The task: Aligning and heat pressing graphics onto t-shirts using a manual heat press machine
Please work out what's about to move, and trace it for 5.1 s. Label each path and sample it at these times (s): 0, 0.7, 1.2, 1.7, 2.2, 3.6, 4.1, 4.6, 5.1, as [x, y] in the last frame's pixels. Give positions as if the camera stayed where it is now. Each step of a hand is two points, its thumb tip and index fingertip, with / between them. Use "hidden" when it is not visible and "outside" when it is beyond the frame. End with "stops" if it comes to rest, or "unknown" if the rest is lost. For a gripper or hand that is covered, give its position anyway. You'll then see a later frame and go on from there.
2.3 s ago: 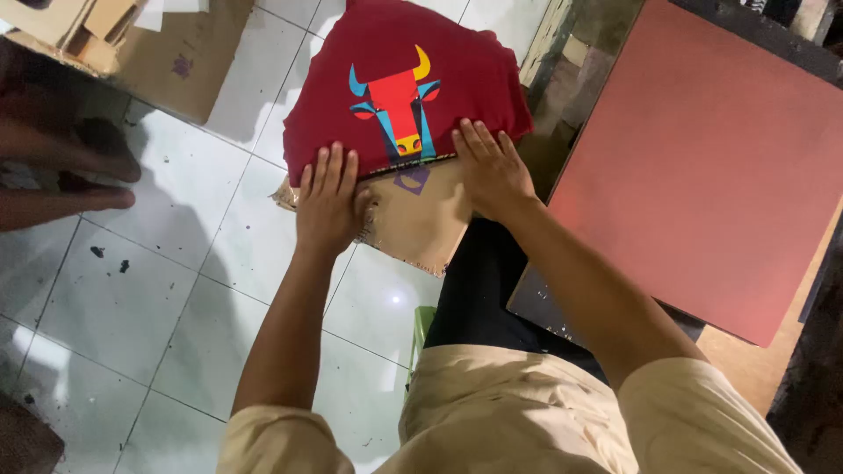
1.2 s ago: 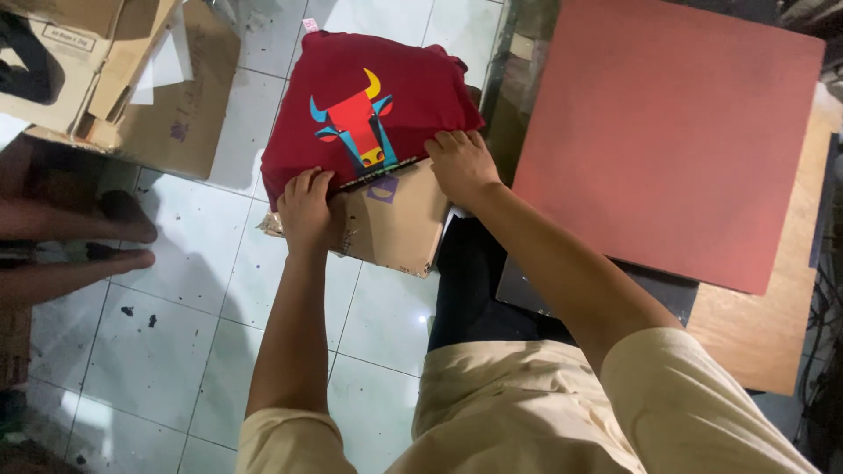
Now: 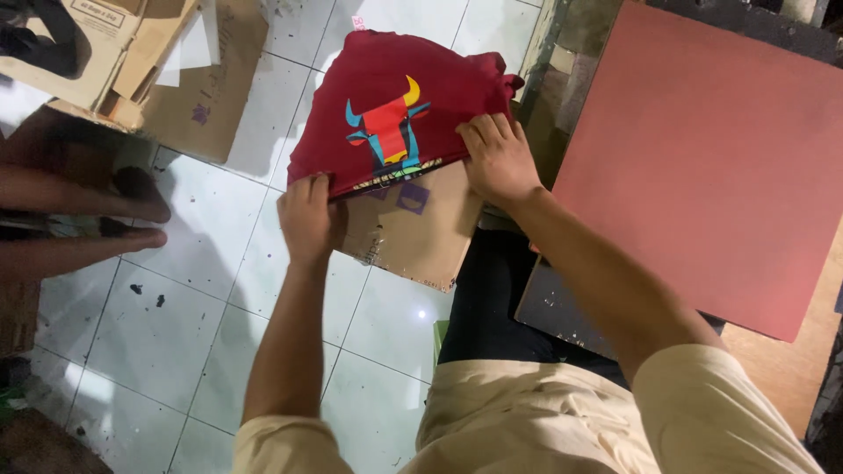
red t-shirt with colorful bull print: [395, 116] [402, 140] [534, 222] outside outside outside outside outside outside
stack of red and black printed t-shirts: [399, 126] [409, 159] [522, 309] outside outside outside outside stops
left hand: [330, 197]/[325, 180] [325, 228]/[323, 213] [261, 229]/[261, 192] outside outside [812, 327]/[832, 322] [784, 350]/[790, 348] [770, 344]/[763, 345] [829, 317]/[832, 324]
right hand: [471, 152]/[461, 129] [476, 172]/[473, 170] [773, 285]/[742, 239] outside outside [761, 364]/[755, 353] [816, 380]/[803, 371] [792, 367]/[787, 363] outside

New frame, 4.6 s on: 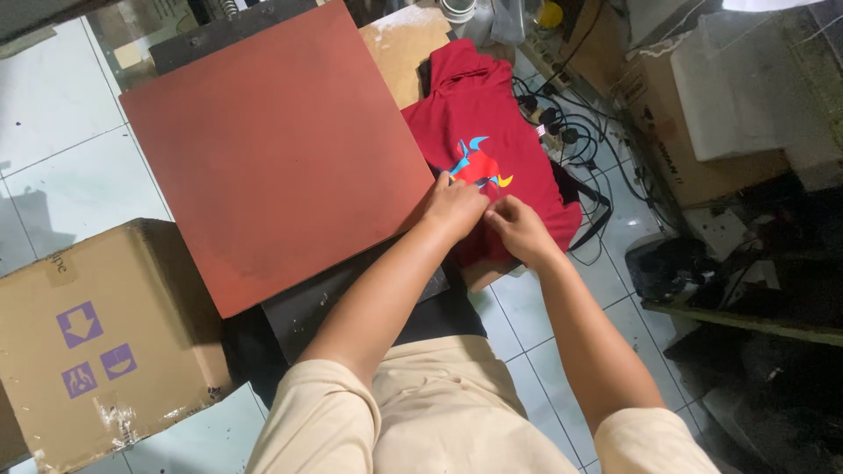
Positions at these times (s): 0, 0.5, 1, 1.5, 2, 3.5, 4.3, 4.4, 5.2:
red t-shirt with colorful bull print: [487, 145] [506, 166] [541, 207] [269, 215] [238, 219] [276, 170] [277, 172] [278, 171] [284, 171]
left hand: [476, 205]/[479, 207] [470, 164]/[479, 165] [365, 206]/[358, 167] [57, 290]/[2, 300] outside [204, 299]/[206, 292] [207, 299]/[208, 290] [206, 298]/[208, 287] [206, 290]/[192, 283]
right hand: [486, 213]/[488, 211] [539, 204]/[545, 187] [743, 155]/[712, 124] [457, 178]/[462, 128] [407, 66]/[402, 43] [420, 193]/[406, 190] [424, 194]/[409, 191] [423, 193]/[408, 188] [411, 190]/[418, 174]

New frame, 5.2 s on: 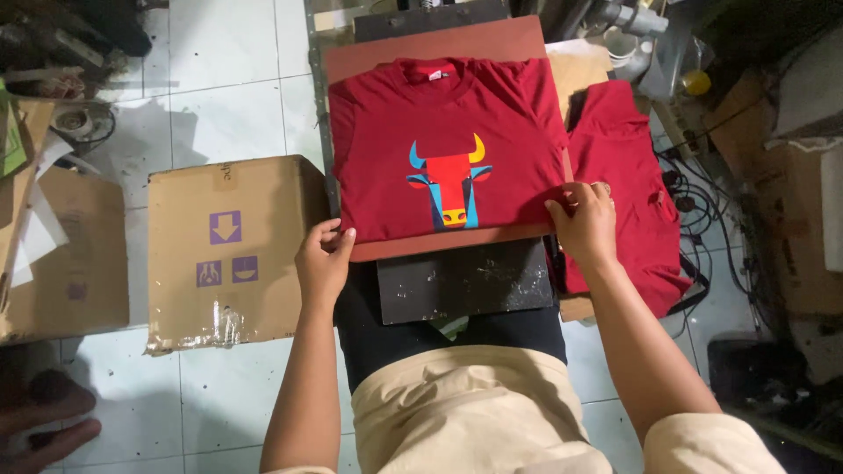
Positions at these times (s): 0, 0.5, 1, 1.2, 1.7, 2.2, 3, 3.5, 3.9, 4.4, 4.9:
red t-shirt with colorful bull print: [450, 151] [453, 156] [452, 155] [451, 153] [450, 154] [485, 166] [449, 122] [452, 143] [453, 150] [452, 154] [451, 142]
left hand: [351, 233]/[339, 224] [344, 226]/[337, 229] [345, 225]/[337, 226] [350, 229]/[340, 223] [361, 220]/[351, 221] [314, 179]/[305, 142] [356, 180]/[348, 181] [358, 218]/[350, 222] [360, 235]/[346, 250] [361, 242]/[348, 263] [442, 209]/[426, 177]
right hand: [551, 203]/[565, 190] [563, 199]/[575, 200] [560, 203]/[570, 192] [562, 191]/[569, 182] [552, 200]/[560, 205] [661, 129]/[696, 66] [550, 155]/[558, 143] [565, 190]/[581, 165] [565, 207]/[582, 192] [569, 215]/[587, 203] [477, 188]/[492, 147]

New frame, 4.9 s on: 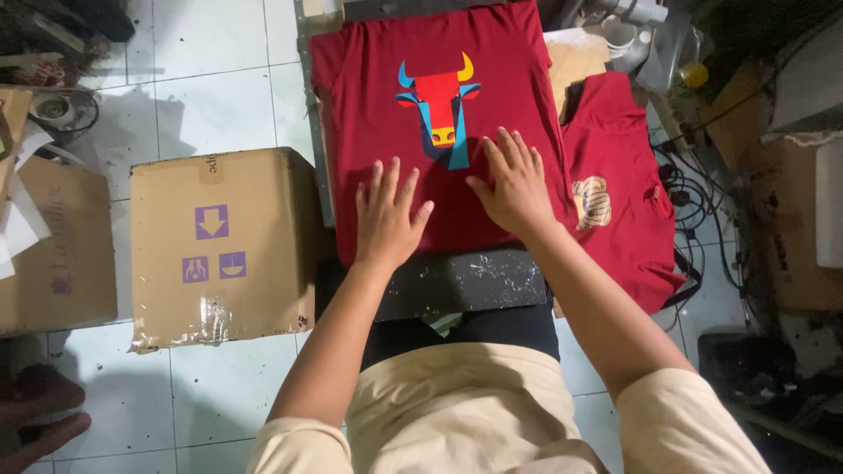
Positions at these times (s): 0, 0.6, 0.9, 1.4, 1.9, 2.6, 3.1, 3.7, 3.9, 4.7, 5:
left hand: [431, 204]/[415, 171] [359, 103]/[335, 82] [328, 102]/[312, 88] [424, 187]/[405, 151] [386, 224]/[373, 201] [343, 233]/[334, 236] [349, 239]/[335, 241] [354, 250]/[330, 237] [393, 209]/[374, 185] [428, 207]/[403, 164] [426, 189]/[399, 143]
right hand: [467, 183]/[483, 141] [463, 173]/[480, 144] [463, 173]/[480, 145] [464, 174]/[481, 141] [508, 206]/[516, 186] [568, 198]/[579, 197] [554, 209]/[574, 195] [560, 223]/[583, 196] [500, 191]/[517, 155] [479, 178]/[499, 141] [476, 176]/[496, 140]

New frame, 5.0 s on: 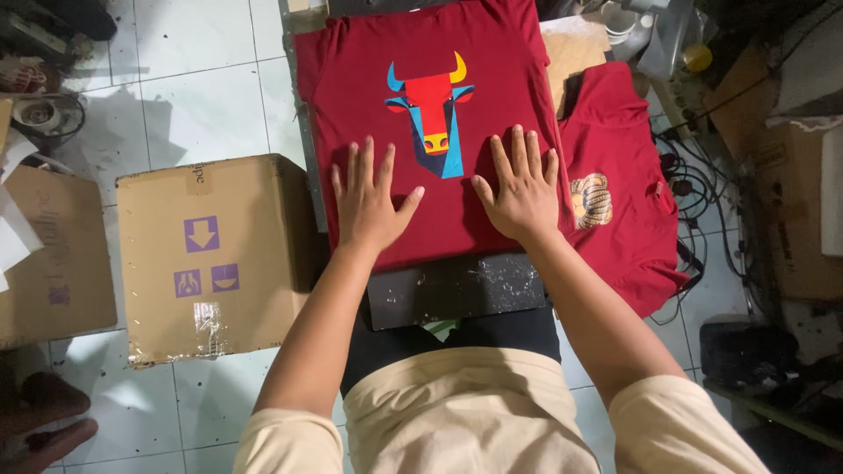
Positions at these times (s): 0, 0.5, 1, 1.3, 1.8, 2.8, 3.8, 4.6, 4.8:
red t-shirt with colorful bull print: [432, 137] [436, 140] [435, 140] [437, 140] [438, 139] [426, 94] [423, 79] [426, 55] [426, 55]
heat press sliding platen with reddish pad: [432, 142] [432, 142] [432, 142] [432, 142] [438, 143] [429, 102] [426, 84] [425, 56] [425, 56]
left hand: [421, 193]/[392, 145] [423, 192]/[394, 149] [415, 235]/[393, 194] [399, 261]/[384, 222] [369, 269]/[346, 238] [361, 226]/[340, 195] [416, 197]/[397, 142] [416, 196]/[391, 153] [418, 189]/[391, 148]
right hand: [474, 178]/[494, 139] [470, 168]/[485, 129] [504, 210]/[515, 169] [516, 230]/[524, 190] [546, 241]/[555, 205] [537, 197]/[546, 160] [450, 188]/[467, 125] [461, 183]/[479, 135] [457, 181]/[479, 131]

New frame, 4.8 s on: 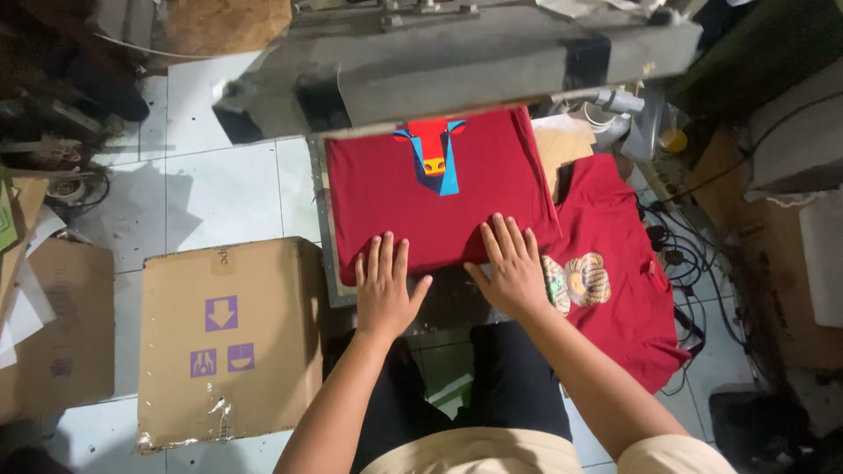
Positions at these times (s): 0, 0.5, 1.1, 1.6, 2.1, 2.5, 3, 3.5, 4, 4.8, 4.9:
heat press lid with blue cloth-wrapped handle: [454, 63] [454, 63] [454, 63] hidden hidden outside [455, 158] [455, 150] [458, 159] stops
left hand: [430, 279]/[405, 241] [399, 214]/[410, 139] unknown
right hand: [465, 270]/[484, 226] [487, 187]/[495, 126] unknown

